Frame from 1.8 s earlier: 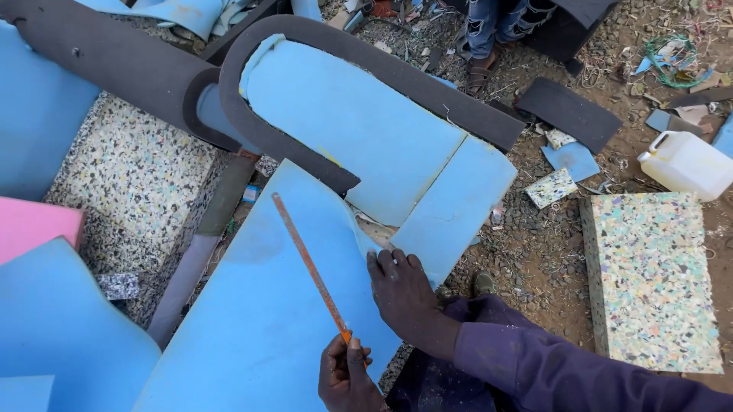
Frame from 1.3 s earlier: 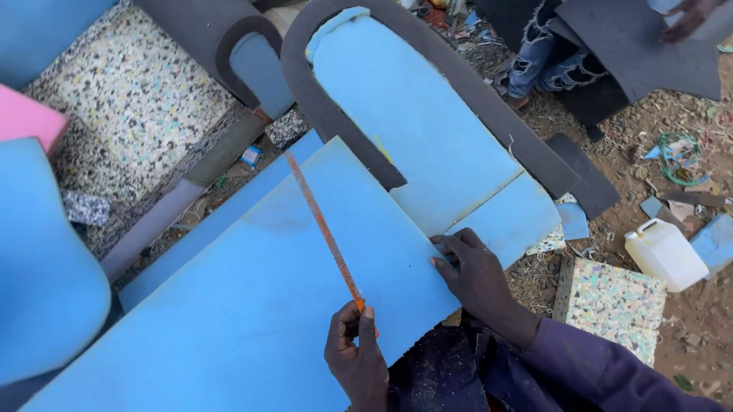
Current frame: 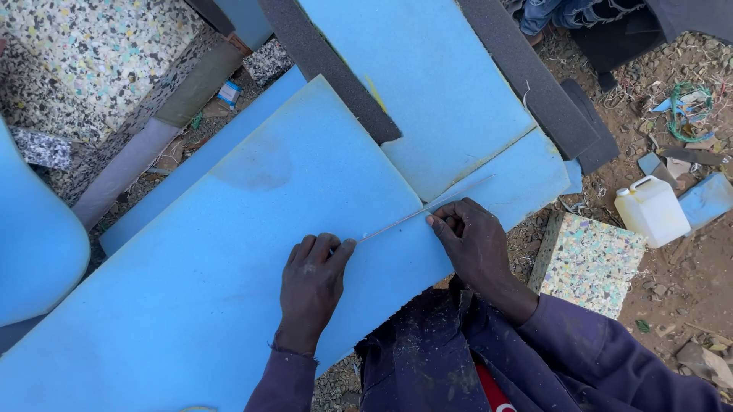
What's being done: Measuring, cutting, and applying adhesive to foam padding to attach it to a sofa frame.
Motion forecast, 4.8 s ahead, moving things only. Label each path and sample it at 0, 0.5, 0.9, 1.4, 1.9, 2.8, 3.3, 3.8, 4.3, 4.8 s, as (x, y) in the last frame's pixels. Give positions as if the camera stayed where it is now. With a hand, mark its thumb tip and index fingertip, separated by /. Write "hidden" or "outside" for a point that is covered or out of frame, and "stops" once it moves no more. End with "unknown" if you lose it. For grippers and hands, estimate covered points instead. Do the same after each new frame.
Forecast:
orange hacksaw blade: (389, 225) (321, 273) (374, 264) (381, 231) (426, 258) (437, 247) (453, 267) (402, 274) (401, 238) (432, 271)
long blue foam sheet: (206, 292) (212, 286) (203, 313) (202, 321) (206, 323) (211, 340) (209, 345) (216, 345) (210, 333) (217, 347)
narrow blue foam strip: hidden hidden hidden hidden hidden (443, 239) (445, 241) (504, 197) (511, 193) (514, 200)
left hand: (340, 256)/(352, 246) (233, 338)/(245, 328) (392, 346)/(386, 330) (405, 254)/(389, 252) (453, 293)/(440, 285) (464, 278)/(464, 279) (483, 304)/(479, 304) (428, 297)/(418, 288) (403, 226)/(396, 226) (434, 264)/(425, 259)
right hand: (436, 213)/(437, 216) (432, 219)/(437, 218) (421, 221)/(430, 212) (427, 242)/(420, 234) (427, 226)/(426, 206) (427, 216)/(430, 208) (431, 215)/(431, 207) (484, 197)/(474, 193) (487, 199)/(474, 192) (483, 192)/(478, 191)

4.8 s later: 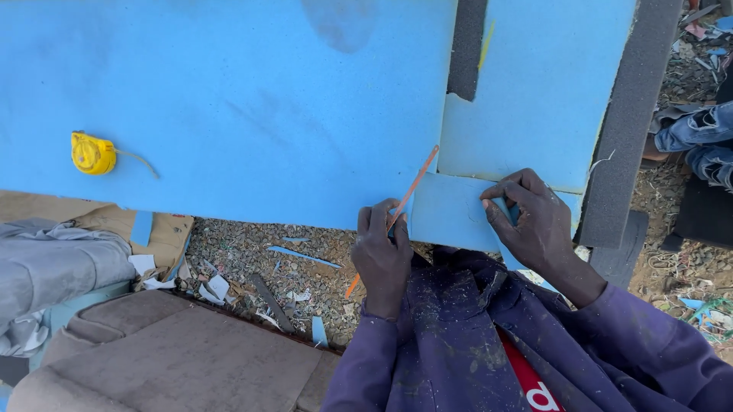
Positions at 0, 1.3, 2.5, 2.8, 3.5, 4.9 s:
orange hacksaw blade: (394, 219) (396, 176) (406, 133) (408, 135) (402, 101) (361, 116)
narrow blue foam strip: (506, 223) (517, 227) (523, 228) stops
left hand: (400, 215)/(397, 206) (404, 165)/(404, 162) (415, 121)/(416, 96) (427, 116)/(423, 100) (399, 150)/(398, 115) (360, 187)/(354, 160)
right hand: (489, 199)/(486, 196) (483, 197)/(484, 192) (449, 95)/(452, 91) (459, 89)/(464, 96) (452, 108)/(456, 94) (407, 79)/(430, 22)

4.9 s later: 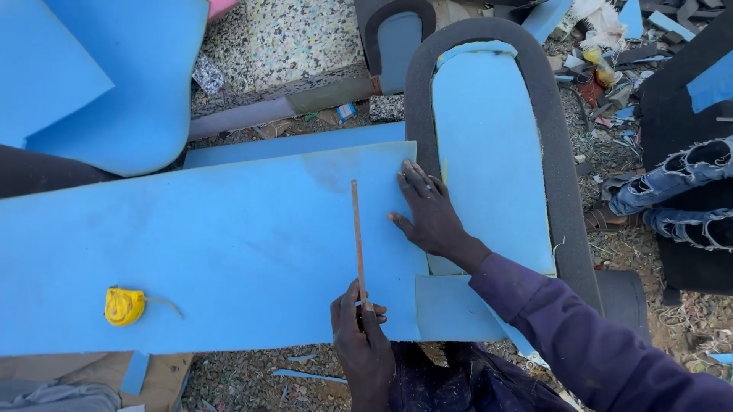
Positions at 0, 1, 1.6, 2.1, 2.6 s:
orange hacksaw blade: (359, 246) (311, 210) (313, 166) (309, 170) (346, 144)
long blue foam sheet: (195, 257) (195, 257) (195, 257) (195, 257) (265, 234)
left hand: (367, 306)/(357, 282) (286, 255)/(293, 240) (275, 188)/(285, 168) (282, 183)/(290, 169) (327, 156)/(327, 146)
right hand: (390, 211)/(399, 170) (323, 192)/(336, 141) (298, 195)/(305, 155) (310, 198)/(321, 167) (407, 160)/(403, 149)

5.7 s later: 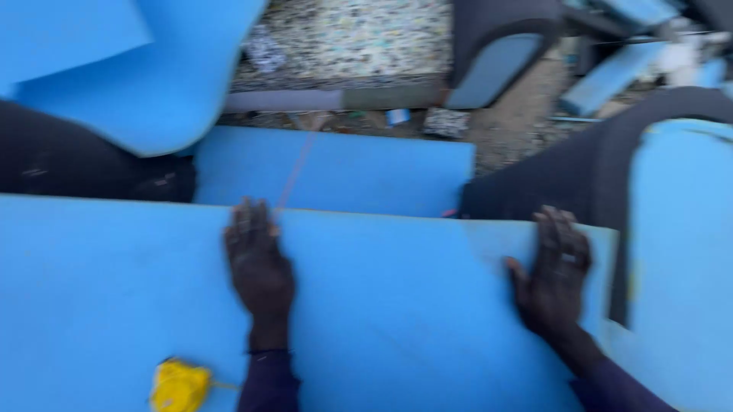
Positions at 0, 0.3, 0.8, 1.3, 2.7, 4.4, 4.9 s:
orange hacksaw blade: (291, 183) (351, 261) (474, 307) (566, 258) (585, 269) hidden (345, 373)
long blue foam sheet: (263, 303) (263, 303) (282, 294) (275, 304) (272, 308) (283, 297) (273, 241)
small blue foam scrap: hidden hidden hidden hidden (564, 249) (594, 261) (615, 252)
left hand: (274, 235)/(265, 205) (356, 341)/(336, 307) (444, 389)/(442, 357) (561, 332)/(552, 318) (589, 321)/(587, 326) unknown
right hand: (511, 258)/(542, 216) (533, 258)/(562, 216) (587, 221)/(584, 217) (581, 223)/(575, 223) (565, 238)/(562, 241) (571, 268)/(588, 231) (616, 267)/(609, 229)

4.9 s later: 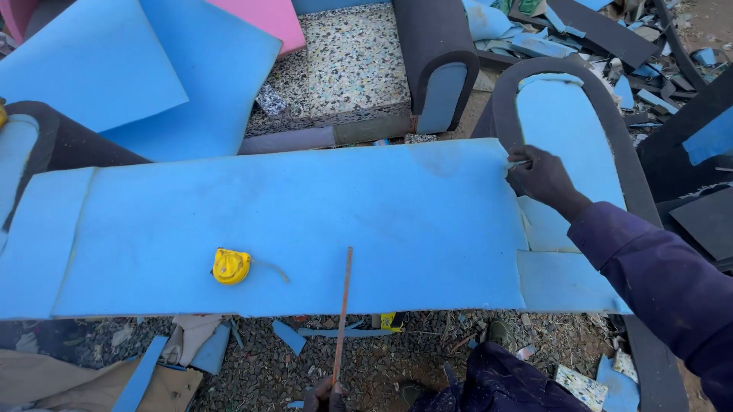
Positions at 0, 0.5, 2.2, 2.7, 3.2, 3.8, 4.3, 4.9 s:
orange hacksaw blade: (342, 318) (275, 371) hidden hidden (85, 302) outside outside (28, 261)
left hand: (336, 383)/(332, 375) outside unknown
right hand: (515, 172)/(508, 151) (506, 169)/(499, 143) (207, 275)/(204, 275) (52, 213)/(43, 178) (38, 212)/(34, 167) (61, 194)/(59, 167) outside (28, 244)/(33, 253)

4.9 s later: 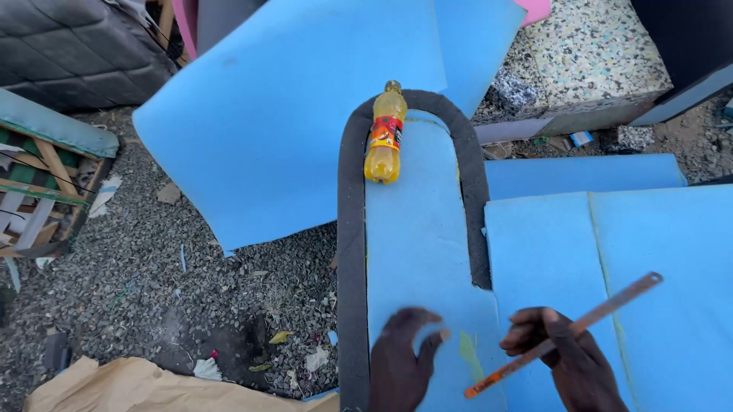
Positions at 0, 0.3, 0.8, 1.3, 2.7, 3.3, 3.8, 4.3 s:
orange hacksaw blade: (567, 334) (634, 369) outside outside outside outside outside hidden
long blue foam sheet: (670, 286) (670, 286) (670, 286) (670, 286) (670, 286) outside outside outside
plastic bottle of yellow glue: (386, 134) (386, 131) hidden hidden outside outside outside outside
left hand: (442, 329)/(441, 322) (406, 165)/(363, 140) unknown
right hand: (555, 309)/(515, 315) (611, 345)/(564, 342) outside/(728, 383) outside outside outside outside outside

